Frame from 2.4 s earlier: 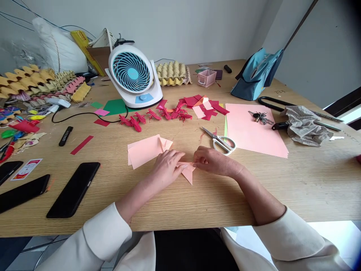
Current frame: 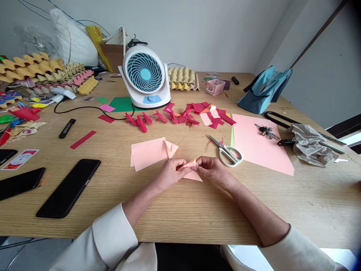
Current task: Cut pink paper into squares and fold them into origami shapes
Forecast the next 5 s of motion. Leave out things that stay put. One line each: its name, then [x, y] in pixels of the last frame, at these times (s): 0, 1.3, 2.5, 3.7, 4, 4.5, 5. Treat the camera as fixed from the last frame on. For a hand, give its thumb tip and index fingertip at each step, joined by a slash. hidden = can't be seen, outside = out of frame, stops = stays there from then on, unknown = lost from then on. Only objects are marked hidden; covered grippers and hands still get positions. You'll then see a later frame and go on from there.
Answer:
folded pink paper triangle: [192, 170] [193, 172] [187, 166] [181, 172] [186, 169] [189, 160] [192, 165]
left hand: [193, 168]/[182, 174] [192, 171]/[181, 174] [193, 167]/[191, 162] [187, 158]/[189, 160] [181, 153]/[187, 156] [189, 165]/[188, 159] [190, 165]/[189, 168]
right hand: [192, 168]/[195, 170] [195, 161]/[200, 166] [190, 172]/[194, 175] [189, 174]/[192, 177] [193, 168]/[193, 169] [195, 163]/[195, 164] [194, 164]/[197, 167]

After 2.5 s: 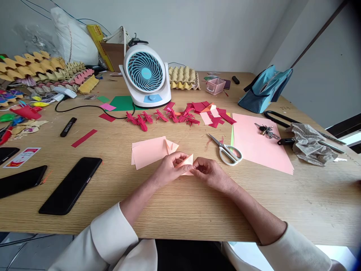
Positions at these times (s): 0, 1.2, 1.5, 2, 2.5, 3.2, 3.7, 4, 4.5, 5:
folded pink paper triangle: [187, 164] [182, 170] [187, 167] [189, 158] [193, 164] [195, 166] [193, 166] [194, 171] [194, 176] [191, 173]
left hand: [193, 165]/[191, 160] [187, 156]/[189, 159] [181, 151]/[187, 154] [189, 163]/[188, 157] [190, 164]/[189, 166] [189, 163]/[186, 169] [186, 161]/[185, 166] [189, 166]/[186, 173] [189, 170]/[186, 175] [186, 166]/[184, 172]
right hand: [190, 170]/[194, 173] [189, 172]/[192, 175] [194, 166]/[194, 168] [195, 161]/[195, 163] [194, 163]/[198, 166] [197, 158]/[199, 167] [197, 159]/[199, 163] [192, 164]/[197, 168] [191, 167]/[194, 171] [194, 163]/[199, 168]

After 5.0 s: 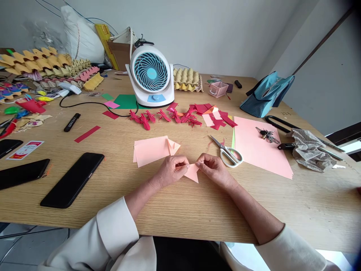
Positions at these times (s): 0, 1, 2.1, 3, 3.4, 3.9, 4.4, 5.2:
folded pink paper triangle: [192, 172] [194, 162] [198, 156] [205, 150] [207, 148] [204, 152] [204, 153] [203, 150]
folded pink paper triangle: [173, 147] [173, 147] [173, 147] [181, 151] [189, 152] [185, 155] [189, 159] [192, 156]
left hand: [187, 165]/[185, 171] [187, 158]/[184, 165] [182, 154]/[182, 158] [174, 151]/[179, 152] [177, 155]/[180, 155] [181, 151]/[178, 151] [184, 154]/[181, 154] [187, 154]/[185, 155]
right hand: [196, 163]/[200, 168] [196, 161]/[198, 164] [203, 154]/[210, 161] [210, 148]/[215, 156] [211, 147]/[216, 155] [208, 152]/[214, 160] [208, 152]/[211, 157] [201, 157]/[198, 155]

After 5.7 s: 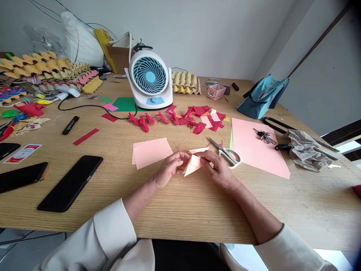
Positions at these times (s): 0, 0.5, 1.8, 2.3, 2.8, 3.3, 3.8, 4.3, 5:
folded pink paper triangle: [193, 164] [192, 162] [189, 187] [189, 182] [194, 183] [196, 185] [197, 184] [197, 181] [196, 180]
left hand: [185, 161]/[190, 160] [185, 160]/[186, 156] [184, 171]/[190, 175] [181, 167]/[185, 172] [195, 185]/[191, 179] [191, 182]/[191, 182] [192, 182]/[192, 181] [191, 180]/[191, 184] [187, 176]/[186, 178]
right hand: [203, 160]/[195, 158] [197, 164]/[197, 160] [193, 184]/[196, 186] [198, 179]/[194, 182] [194, 183]/[194, 182] [195, 186]/[193, 183] [197, 185]/[197, 180] [201, 182]/[202, 183] [198, 177]/[203, 181]

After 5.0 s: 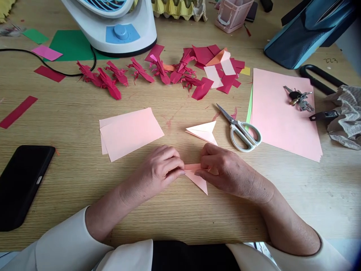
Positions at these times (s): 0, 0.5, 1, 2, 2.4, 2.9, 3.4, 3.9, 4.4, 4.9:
left hand: [184, 169]/[183, 171] [182, 167]/[181, 169] [183, 164]/[179, 168] [197, 178]/[191, 169] [196, 180]/[193, 173] [192, 178]/[192, 172] [193, 179]/[194, 173] [193, 180]/[190, 172] [183, 168]/[181, 170] [181, 165]/[179, 167]

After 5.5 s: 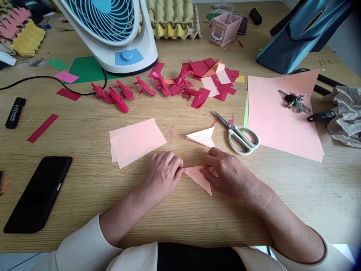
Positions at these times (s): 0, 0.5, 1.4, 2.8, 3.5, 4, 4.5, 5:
folded pink paper triangle: [199, 177] [199, 175] [200, 175] [194, 172] [191, 163] [190, 165] [188, 165] [187, 169]
left hand: [182, 167]/[179, 171] [181, 166]/[180, 170] [177, 182]/[190, 171] [185, 165]/[185, 161] [187, 168]/[183, 170] [186, 168]/[178, 174] [190, 167]/[186, 169] [192, 170]/[178, 175]
right hand: [206, 167]/[209, 173] [205, 166]/[208, 169] [207, 165]/[208, 167] [199, 168]/[200, 167] [192, 169]/[199, 167] [196, 166]/[200, 167] [190, 173]/[196, 170] [190, 175]/[195, 172]

